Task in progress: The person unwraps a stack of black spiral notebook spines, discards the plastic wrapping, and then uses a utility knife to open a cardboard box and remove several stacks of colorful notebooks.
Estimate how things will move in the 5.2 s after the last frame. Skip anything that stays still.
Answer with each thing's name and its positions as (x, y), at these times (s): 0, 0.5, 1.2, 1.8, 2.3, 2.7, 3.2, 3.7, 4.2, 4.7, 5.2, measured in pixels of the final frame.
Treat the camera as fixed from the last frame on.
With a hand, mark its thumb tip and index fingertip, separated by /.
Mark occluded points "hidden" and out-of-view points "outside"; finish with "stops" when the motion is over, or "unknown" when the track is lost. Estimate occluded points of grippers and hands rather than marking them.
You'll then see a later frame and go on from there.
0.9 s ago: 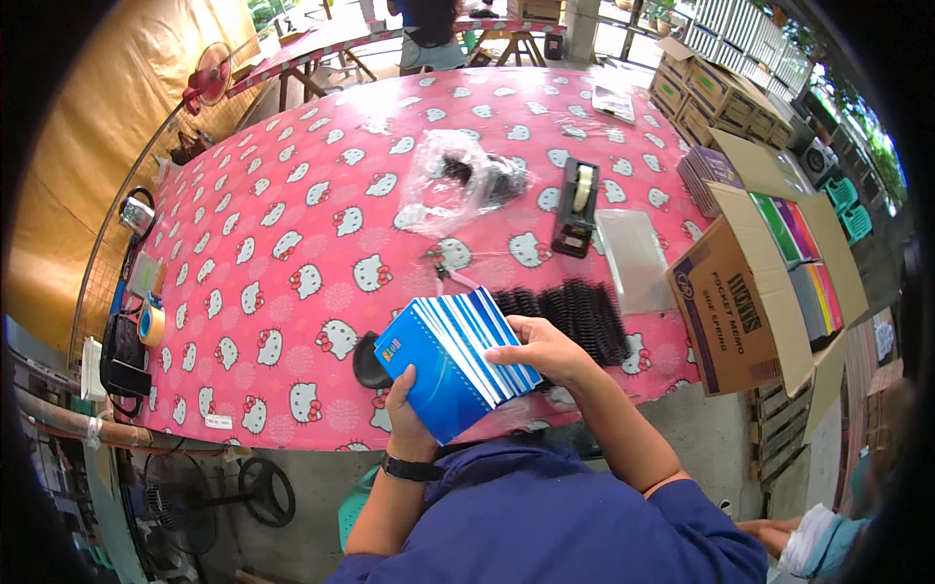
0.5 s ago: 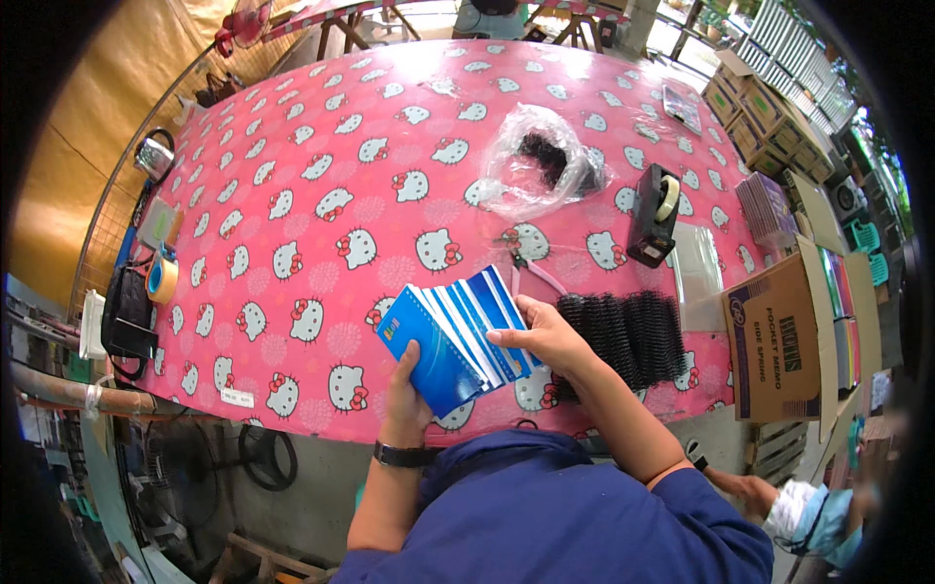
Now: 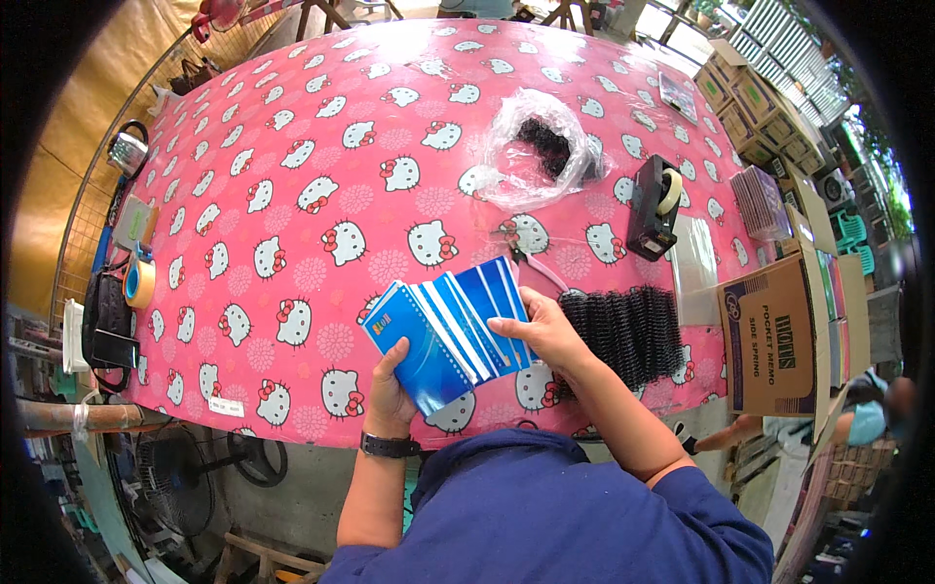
stack of blue notebooks: (446, 334) (384, 340) (402, 341) (430, 235) (403, 226) (429, 230) (435, 229) (410, 208) (384, 218) (377, 219) (366, 221)
left hand: (401, 338)/(421, 322) (380, 332)/(385, 318) (397, 358)/(397, 322) (447, 283)/(388, 218) (429, 267)/(360, 196) (420, 273)/(367, 221) (438, 270)/(379, 199) (406, 218)/(384, 186) (363, 204)/(380, 208) (332, 216)/(346, 219) (321, 251)/(340, 241)
right hand: (493, 322)/(493, 301) (522, 300)/(491, 274) (439, 326)/(455, 260) (441, 279)/(442, 208) (443, 239)/(400, 191) (467, 257)/(455, 175) (468, 254)/(462, 191) (453, 197)/(463, 156) (401, 212)/(409, 210) (411, 200)/(407, 204) (399, 190)/(399, 206)

